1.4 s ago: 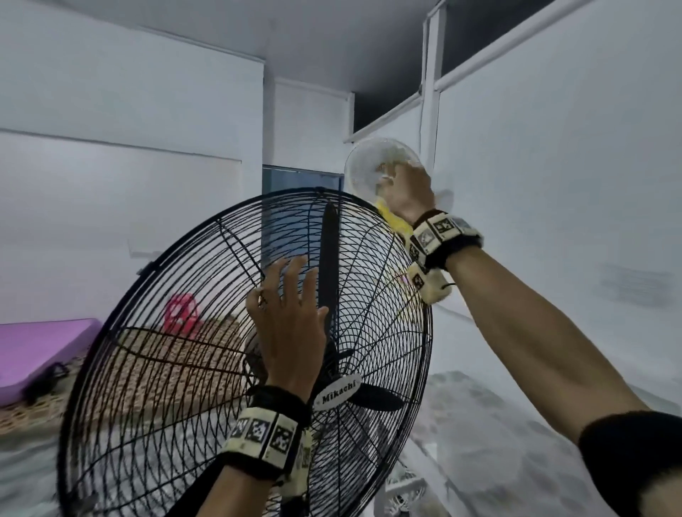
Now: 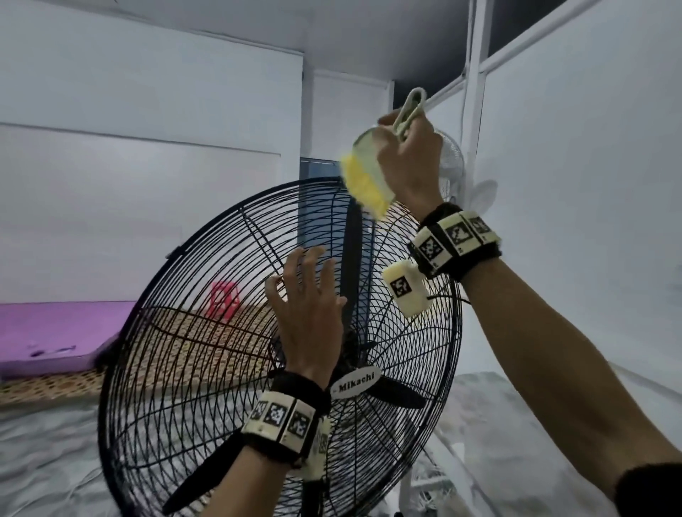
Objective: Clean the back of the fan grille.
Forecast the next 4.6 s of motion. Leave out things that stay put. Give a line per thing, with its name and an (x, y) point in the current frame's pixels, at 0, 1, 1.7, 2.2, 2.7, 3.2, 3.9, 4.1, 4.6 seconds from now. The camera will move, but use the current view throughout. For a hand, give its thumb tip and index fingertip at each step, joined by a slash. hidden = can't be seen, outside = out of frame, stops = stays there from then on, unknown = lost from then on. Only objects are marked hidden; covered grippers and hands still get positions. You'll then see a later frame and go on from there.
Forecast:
pale green brush with yellow bristles: (375, 163) (373, 213) (374, 267) (384, 296) (373, 372) (385, 342) (364, 262) (358, 249) (353, 150)
left hand: (344, 301)/(323, 263) (342, 299)/(323, 261) (340, 298)/(320, 263) (342, 298)/(320, 260) (336, 302)/(320, 262) (340, 292)/(325, 258) (292, 245)/(255, 214) (283, 246)/(259, 210) (291, 253)/(252, 218)
right hand: (382, 129)/(382, 121) (380, 201)/(379, 209) (385, 248)/(383, 251) (394, 299)/(390, 300) (374, 381)/(376, 385) (382, 353)/(384, 354) (362, 256)/(368, 247) (363, 237)/(370, 226) (347, 141)/(365, 128)

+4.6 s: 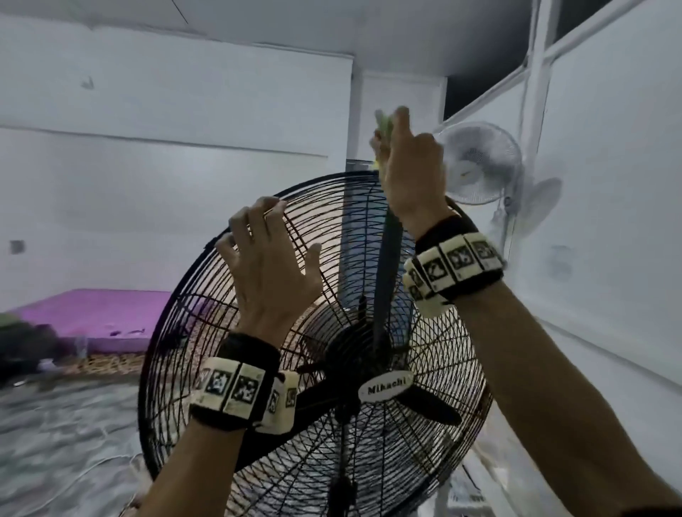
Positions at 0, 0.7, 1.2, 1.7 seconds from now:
pale green brush with yellow bristles: (383, 141) (337, 147) (396, 270) (420, 478)
left hand: (315, 246)/(279, 210) (314, 246)/(272, 214) (307, 278)/(288, 245) (402, 499)/(396, 464)
right hand: (376, 130)/(396, 117) (346, 114)/(357, 87) (432, 244)/(420, 245) (439, 491)/(432, 478)

